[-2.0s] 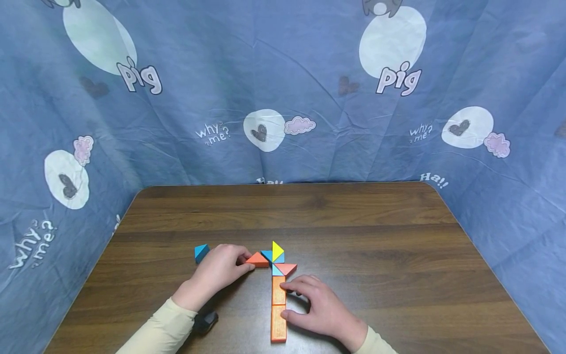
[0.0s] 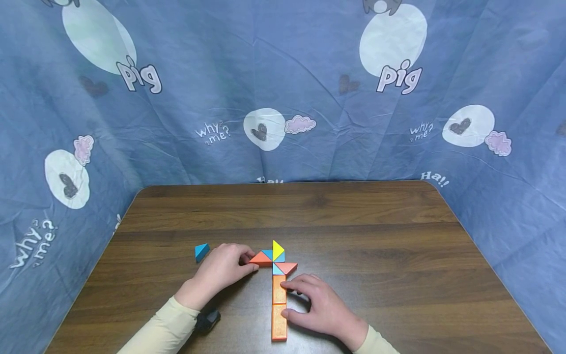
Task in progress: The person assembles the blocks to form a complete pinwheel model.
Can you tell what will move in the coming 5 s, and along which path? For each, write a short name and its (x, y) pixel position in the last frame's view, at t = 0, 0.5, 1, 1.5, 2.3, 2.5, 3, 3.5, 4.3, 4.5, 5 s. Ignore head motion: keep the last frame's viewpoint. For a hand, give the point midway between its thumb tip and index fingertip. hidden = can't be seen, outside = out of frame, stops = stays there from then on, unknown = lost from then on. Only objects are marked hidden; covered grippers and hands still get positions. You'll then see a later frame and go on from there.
small blue triangular block: (201, 251) (201, 251) (201, 251) (201, 251) (201, 251) (201, 251) (200, 249) (199, 248) (208, 242) (215, 243) (233, 251)
left hand: (249, 262) (229, 241) (201, 237) (187, 239) (189, 250) (192, 250) (192, 249) (189, 246) (199, 245) (206, 245) (224, 253)

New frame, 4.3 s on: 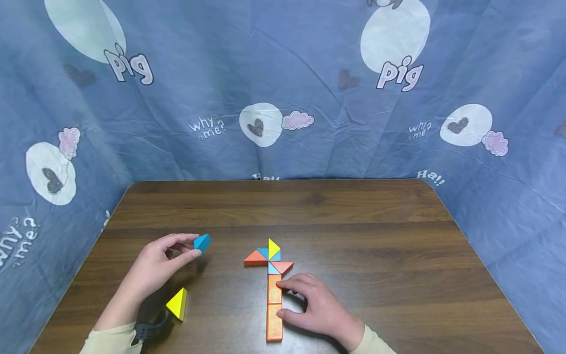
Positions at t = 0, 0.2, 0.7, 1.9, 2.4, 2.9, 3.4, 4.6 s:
small blue triangular block: (202, 242) (209, 243) (228, 251) (251, 267) (255, 271) stops
left hand: (192, 244) (199, 244) (219, 253) (243, 269) (246, 273) (247, 273) (247, 274) (246, 279)

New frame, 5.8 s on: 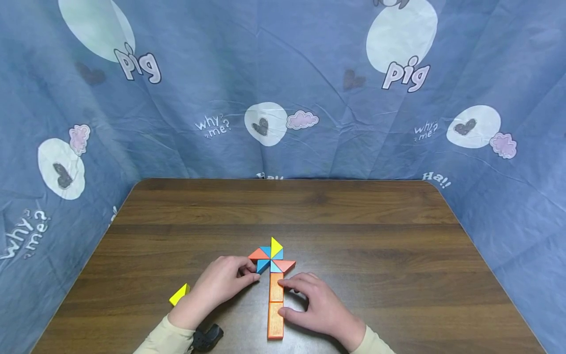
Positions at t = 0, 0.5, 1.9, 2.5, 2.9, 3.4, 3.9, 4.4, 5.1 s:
yellow triangular block: (180, 294) (180, 294) (180, 294) (180, 294) (179, 300) (180, 299) (182, 298) (210, 293) (247, 281)
left hand: (250, 274) (239, 265) (166, 290) (175, 299) (179, 300) (179, 297) (178, 301) (204, 297) (240, 287)

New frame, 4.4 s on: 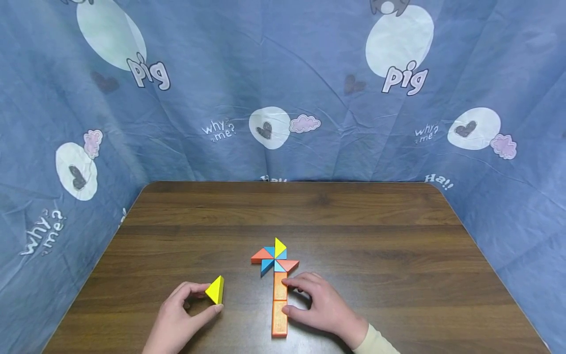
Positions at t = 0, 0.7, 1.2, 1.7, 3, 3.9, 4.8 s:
yellow triangular block: (216, 290) (252, 279) (254, 278) (262, 283) (266, 276) stops
left hand: (210, 295) (245, 285) (247, 284) (253, 289) (259, 283) (254, 280) (255, 277)

